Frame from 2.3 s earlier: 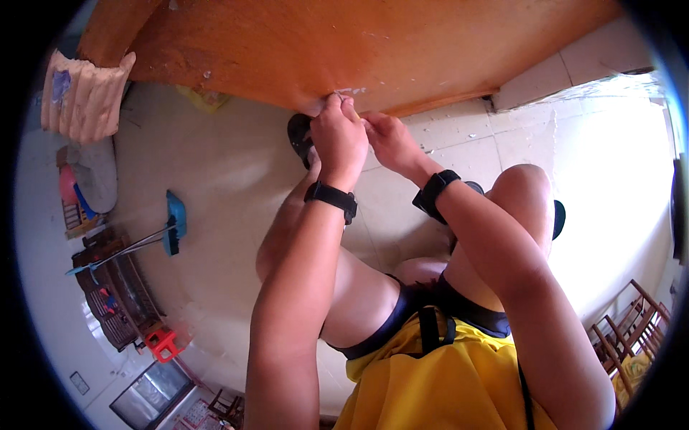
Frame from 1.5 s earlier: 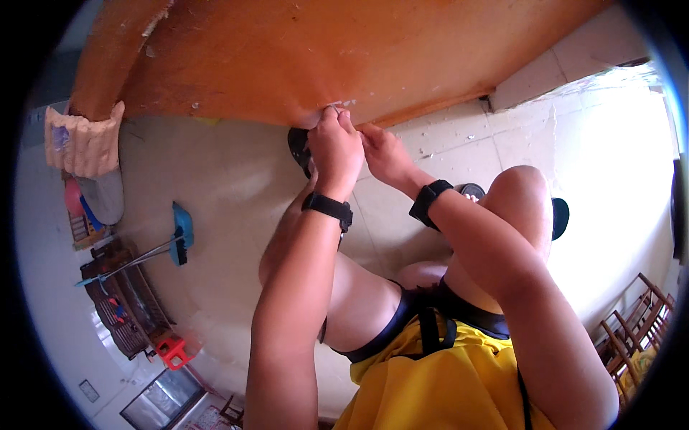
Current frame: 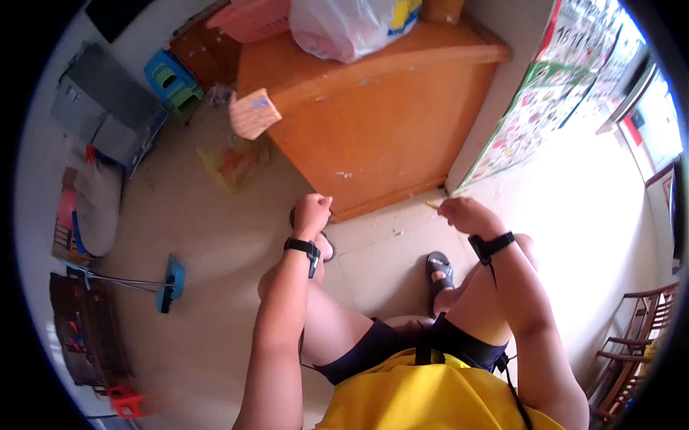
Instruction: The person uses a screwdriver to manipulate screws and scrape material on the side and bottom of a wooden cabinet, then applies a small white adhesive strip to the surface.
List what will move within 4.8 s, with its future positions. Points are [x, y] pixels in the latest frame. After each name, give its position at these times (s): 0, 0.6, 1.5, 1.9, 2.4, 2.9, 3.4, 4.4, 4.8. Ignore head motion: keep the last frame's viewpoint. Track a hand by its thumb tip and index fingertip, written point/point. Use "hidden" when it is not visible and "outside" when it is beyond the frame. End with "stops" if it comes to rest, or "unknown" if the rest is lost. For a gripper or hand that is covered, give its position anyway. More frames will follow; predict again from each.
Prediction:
yellow flathead screwdriver with clear handle: [436, 207] [450, 175] [411, 160] [420, 154] [427, 164] [414, 175] [387, 181] [391, 189] [394, 188]
left hand: [332, 200]/[329, 207] [252, 229]/[235, 181] [361, 181]/[345, 142] [363, 161]/[342, 131] [395, 185]/[398, 154] [347, 212]/[330, 184] [281, 153]/[273, 151] [279, 151]/[277, 151] [261, 165]/[257, 166]
right hand: [441, 212]/[442, 216] [461, 198]/[457, 188] [427, 177]/[428, 169] [432, 171]/[435, 162] [441, 181]/[440, 170] [434, 188]/[434, 178] [405, 196]/[406, 184] [408, 202]/[409, 191] [412, 202]/[411, 190]

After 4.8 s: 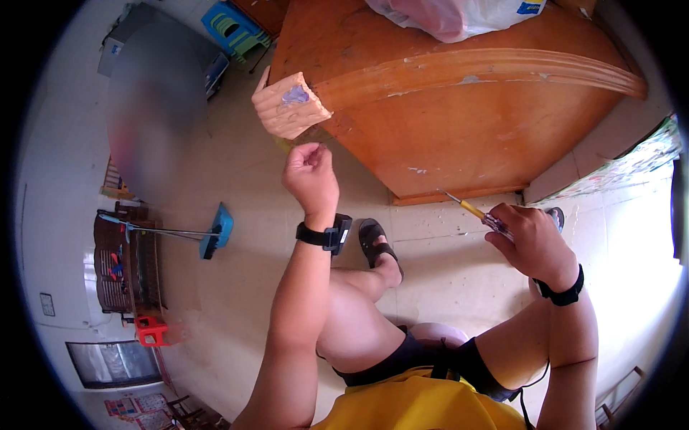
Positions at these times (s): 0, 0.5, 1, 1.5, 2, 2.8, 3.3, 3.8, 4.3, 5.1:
yellow flathead screwdriver with clear handle: [479, 214] [462, 204] [464, 206] [463, 202] [445, 150] [429, 145] [421, 143] [420, 148] [414, 136] [410, 143]
left hand: [323, 145]/[319, 145] [333, 139]/[326, 134] [350, 134]/[347, 131] [376, 164]/[375, 162] [389, 203]/[395, 194] [335, 184]/[333, 171] [315, 182]/[315, 173] [406, 154]/[428, 164] [397, 141]/[442, 161] [399, 147]/[430, 170]
right hand: [494, 237]/[497, 223] [477, 228]/[483, 213] [479, 231]/[484, 215] [478, 228]/[483, 211] [458, 185]/[460, 161] [434, 177]/[437, 155] [421, 170]/[424, 154] [416, 179]/[419, 163] [416, 176]/[418, 150] [414, 185]/[416, 162]

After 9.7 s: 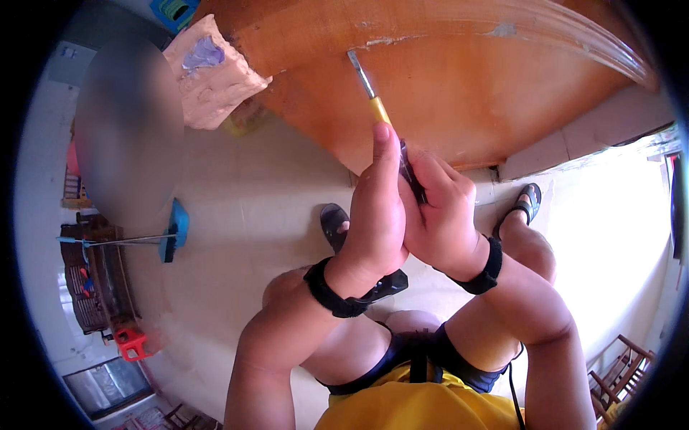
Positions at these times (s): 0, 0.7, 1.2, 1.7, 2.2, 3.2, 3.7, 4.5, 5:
yellow flathead screwdriver with clear handle: [383, 118] [380, 115] [378, 110] [376, 118] [389, 109] [388, 112] [391, 109] [383, 110] [402, 108]
left hand: [372, 123]/[415, 158] [368, 123]/[419, 153] [363, 121]/[419, 148] [362, 126]/[416, 157] [381, 118]/[423, 156] [381, 119]/[426, 156] [379, 119]/[430, 153] [363, 119]/[422, 151] [380, 111]/[453, 141]
right hand: [395, 177]/[396, 150] [391, 175]/[394, 147] [392, 171]/[394, 143] [390, 178]/[393, 149] [402, 171]/[403, 145] [404, 172]/[404, 145] [408, 168]/[409, 140] [401, 167]/[405, 143] [419, 166]/[421, 135]

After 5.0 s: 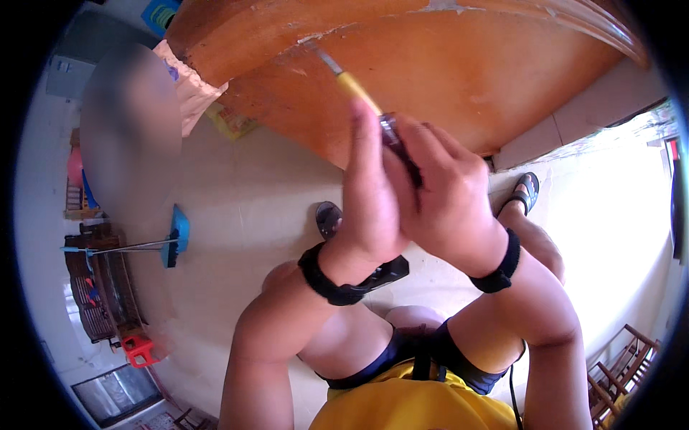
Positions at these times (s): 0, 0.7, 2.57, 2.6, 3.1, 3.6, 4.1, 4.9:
yellow flathead screwdriver with clear handle: [367, 101] [329, 121] [460, 145] [463, 145] [467, 161] [441, 244] [419, 330] [438, 238]
left hand: [344, 106]/[422, 130] [307, 127]/[395, 132] [272, 68]/[271, 69] [268, 76]/[270, 78] [232, 97]/[245, 120] [264, 124]/[264, 126] [205, 102]/[224, 85] [348, 139]/[356, 165]
right hand: [390, 158]/[389, 126] [365, 163]/[367, 139] [468, 184]/[471, 161] [471, 185]/[474, 161] [482, 199]/[483, 174] [488, 306]/[461, 256] [470, 415]/[434, 363] [457, 281]/[438, 259]

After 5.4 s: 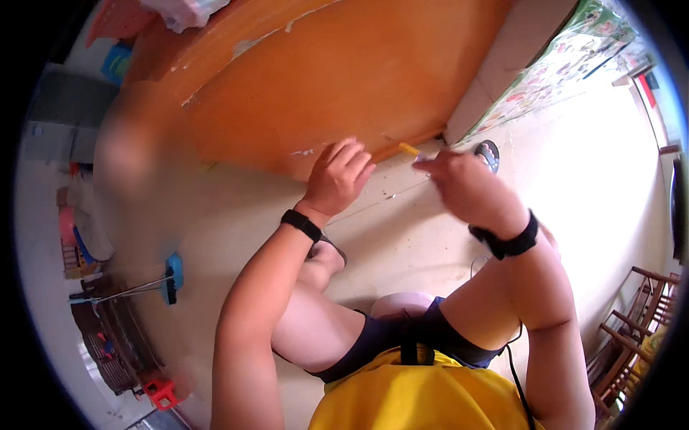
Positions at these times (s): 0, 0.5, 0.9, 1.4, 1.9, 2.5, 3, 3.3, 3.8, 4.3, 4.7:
yellow flathead screwdriver with clear handle: [416, 154] [463, 147] [447, 157] [396, 155] [329, 178] [321, 179] [322, 176] [320, 175] [322, 172] [322, 176] [321, 177]
left hand: [373, 172]/[362, 160] [355, 195]/[364, 172] [325, 203]/[337, 184] [318, 218]/[313, 182] [312, 173]/[315, 168] [310, 162]/[315, 166] [309, 162]/[315, 165] stops
right hand: [435, 192]/[419, 181] [481, 162]/[476, 153] [463, 164]/[465, 173] [411, 158]/[414, 161] [334, 191]/[329, 186] [325, 187]/[321, 182] stops

